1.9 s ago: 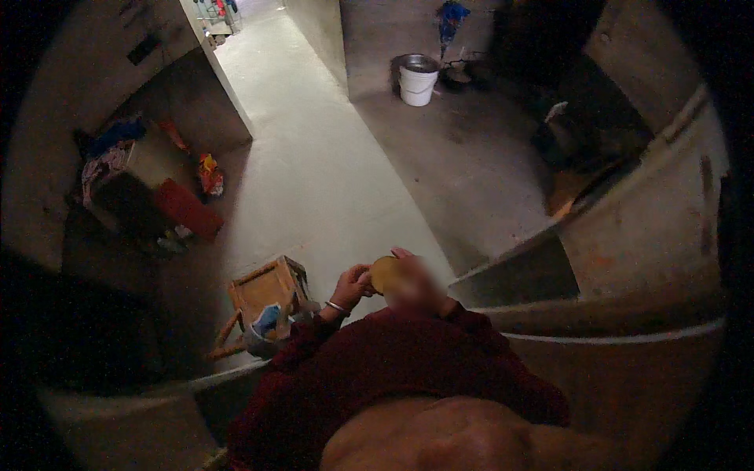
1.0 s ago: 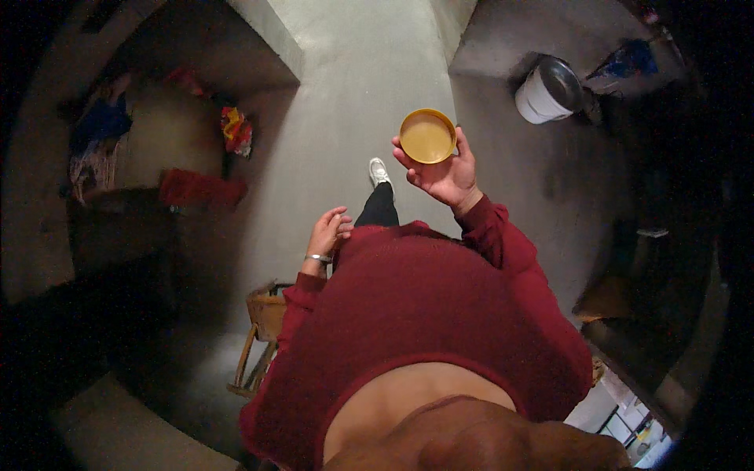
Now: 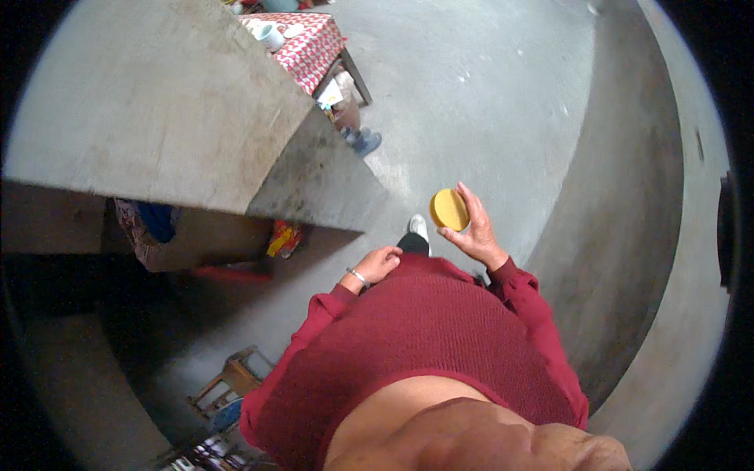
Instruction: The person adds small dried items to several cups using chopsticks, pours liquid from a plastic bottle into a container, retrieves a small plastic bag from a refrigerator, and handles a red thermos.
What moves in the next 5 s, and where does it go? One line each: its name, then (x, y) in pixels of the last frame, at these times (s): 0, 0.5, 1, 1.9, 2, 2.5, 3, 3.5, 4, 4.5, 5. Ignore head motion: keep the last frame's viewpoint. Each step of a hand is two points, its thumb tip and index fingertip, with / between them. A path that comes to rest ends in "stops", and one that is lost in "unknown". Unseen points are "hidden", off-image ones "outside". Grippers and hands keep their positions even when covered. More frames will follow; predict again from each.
round yellow jar lid: (450, 210) (445, 64) outside outside outside (259, 16) (260, 43) stops
pair of wooden chopsticks: hidden (241, 57) (241, 57) (243, 54) (239, 48) (228, 15) (230, 21) (229, 27) (225, 30) (225, 21) (221, 29)
left hand: (399, 262)/(400, 254) (421, 122)/(421, 120) (330, 38)/(326, 39) (235, 53)/(237, 55) (231, 48)/(233, 50) (221, 18)/(221, 20) (224, 23)/(223, 26) (222, 30)/(221, 31) (216, 31)/(215, 34) (215, 21)/(214, 25) (211, 30)/(211, 34)
right hand: (442, 232)/(462, 186) (447, 81)/(447, 55) outside outside outside (268, 25)/(250, 25) (272, 49)/(250, 55) (269, 35)/(256, 38) (290, 22)/(282, 27) (297, 16)/(293, 20) (307, 18)/(303, 22)

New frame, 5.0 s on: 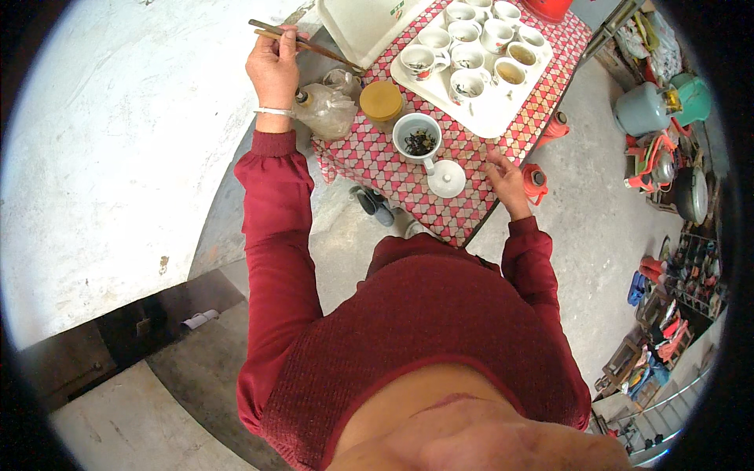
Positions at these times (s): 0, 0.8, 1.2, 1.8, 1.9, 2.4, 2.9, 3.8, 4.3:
pair of wooden chopsticks: (306, 45) (302, 54) (316, 59) (318, 55) (318, 57) (322, 53) (335, 53) stops
left hand: (291, 30)/(295, 29) (295, 41)/(293, 41) (315, 49)/(312, 48) (313, 43)/(312, 46) (315, 47)/(314, 49) (318, 42)/(304, 51) (334, 137)/(345, 140) (535, 287)/(536, 279) (554, 287)/(557, 273)
right hand: (486, 167)/(487, 156) (485, 172)/(488, 163) (486, 174)/(489, 163) (485, 172)/(487, 162) (486, 173)/(487, 163) (488, 176)/(489, 163) (497, 175)/(500, 163) (559, 262)/(558, 256) (570, 264)/(563, 272)

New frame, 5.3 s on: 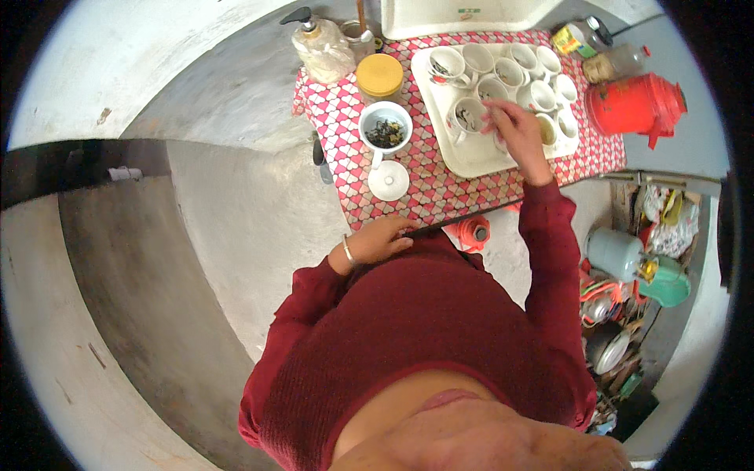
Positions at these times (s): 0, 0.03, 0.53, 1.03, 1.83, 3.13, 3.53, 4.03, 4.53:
round yellow jar lid: (379, 74) (379, 74) (379, 74) (379, 74) (379, 74) hidden hidden (379, 57) (327, 121)
pair of wooden chopsticks: (362, 15) (362, 15) outside (324, 6) outside (452, 72) (472, 73) (503, 83) (429, 57)
left hand: (409, 243)/(417, 227) (407, 241)/(416, 224) (397, 215)/(396, 198) (395, 194)/(395, 174) (363, 111)/(355, 91) (400, 66)/(387, 58) (388, 76)/(376, 67) (379, 78)/(356, 39) (338, 126)/(313, 115)
right hand: (494, 112)/(484, 106) (482, 96)/(471, 91) (346, 17)/(359, 14) (326, 22)/(332, 16) outside (480, 54)/(464, 51) (499, 64)/(483, 61) (512, 73)/(497, 69) (411, 55)/(405, 56)

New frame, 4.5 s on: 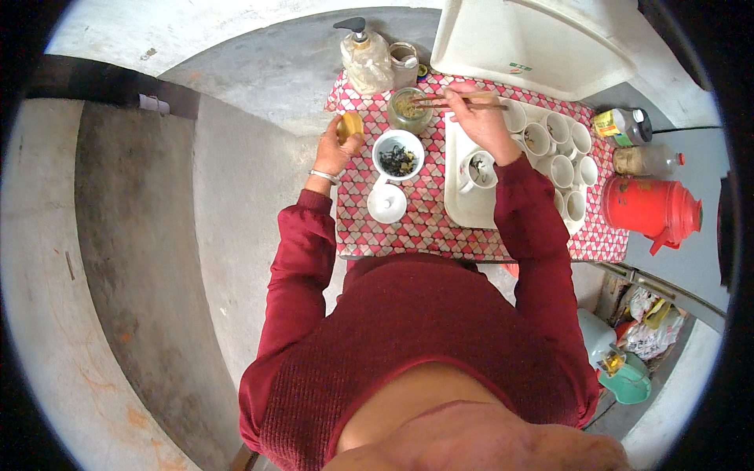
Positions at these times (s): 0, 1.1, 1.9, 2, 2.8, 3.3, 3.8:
round yellow jar lid: (350, 127) (371, 133) stops
pair of wooden chopsticks: (459, 102) (418, 96) (415, 94) (418, 95) (427, 88) (457, 87) (479, 104)
left hand: (359, 135)/(341, 115) (369, 154)/(363, 127) (353, 174)/(344, 151) (352, 176)/(344, 152) (340, 182)/(334, 159) (333, 176)/(325, 154) (343, 157)/(343, 134)
right hand: (449, 92)/(444, 91) (407, 95)/(408, 96) (412, 94)/(411, 96) (410, 92)/(410, 94) (418, 84)/(419, 87) (447, 77)/(441, 85) (491, 95)/(479, 97)

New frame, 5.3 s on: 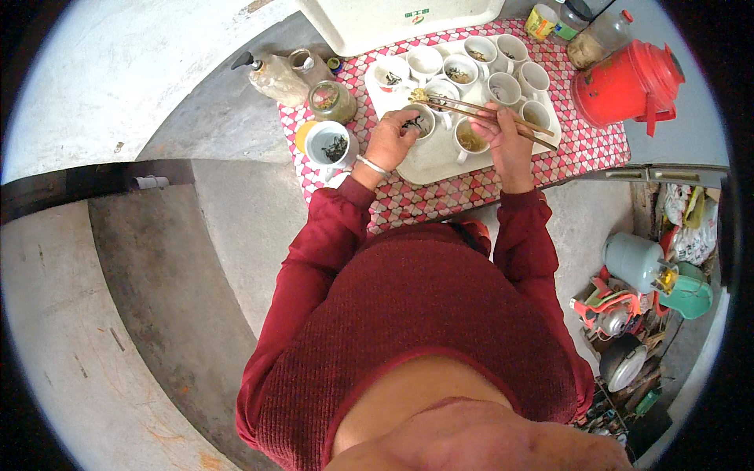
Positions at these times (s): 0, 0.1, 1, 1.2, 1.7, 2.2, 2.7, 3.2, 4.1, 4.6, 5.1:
pair of wooden chopsticks: (489, 118) (488, 118) (448, 87) (447, 85) (443, 84) (437, 82) (434, 86) (461, 88) (499, 125) (492, 122) (476, 129)
clump of dried yellow flowers: (418, 95) (418, 95) (395, 62) (393, 61) (391, 61) (384, 76) (385, 94) (386, 94) (437, 90) (413, 93) (393, 109)
left hand: (415, 131)/(415, 115) (412, 125)/(411, 109) (391, 67)/(391, 68) (388, 67)/(387, 69) (388, 67)/(387, 68) (381, 81)/(382, 80) (383, 95)/(385, 94) (389, 96)/(389, 94) (426, 94)/(423, 92) (410, 94)/(410, 92) (389, 111)/(390, 108)
right hand: (502, 110)/(487, 106) (501, 109)/(486, 105) (450, 85)/(443, 77) (446, 83)/(441, 76) (441, 79)/(435, 72) (436, 80)/(430, 72) (432, 80)/(426, 73) (461, 83)/(452, 78) (501, 119)/(493, 111) (494, 120)/(489, 112) (476, 132)/(468, 123)

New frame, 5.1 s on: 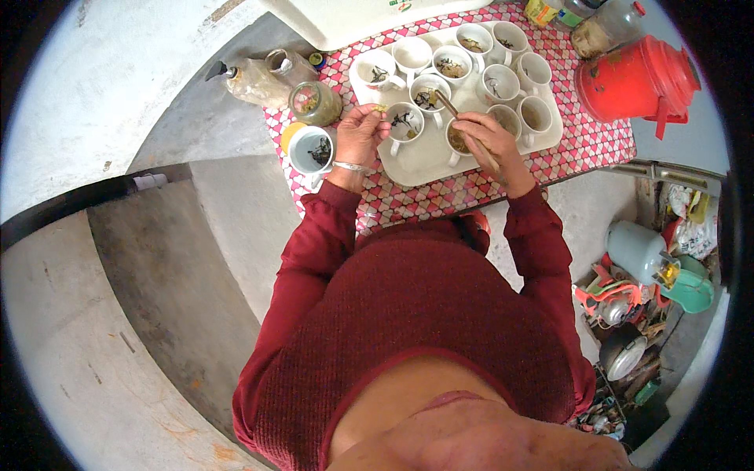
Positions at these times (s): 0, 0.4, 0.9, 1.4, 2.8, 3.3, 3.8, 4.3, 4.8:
pair of wooden chopsticks: (469, 132) (493, 131) (542, 143) (562, 146) (326, 86) (324, 84) (340, 64) (331, 72) (435, 85)
clump of dried yellow flowers: (379, 108) (374, 117) (440, 85) hidden hidden hidden hidden hidden hidden
clump of dried yellow flowers: hidden hidden hidden hidden hidden hidden (298, 97) (258, 103) (331, 56)
left hand: (375, 111)/(376, 108) (370, 119)/(372, 115) (436, 85)/(440, 80) (470, 85)/(478, 78) (348, 183)/(365, 176) (348, 185)/(366, 176) (346, 181)/(362, 172) (287, 106)/(287, 94) (336, 63)/(343, 59)
right hand: (469, 135)/(459, 125) (502, 124)/(492, 117) (562, 143)/(550, 134) (583, 152)/(572, 141) (312, 84)/(318, 86) (307, 84)/(314, 86) (325, 58)/(325, 62) (321, 56)/(315, 59) (451, 75)/(435, 65)

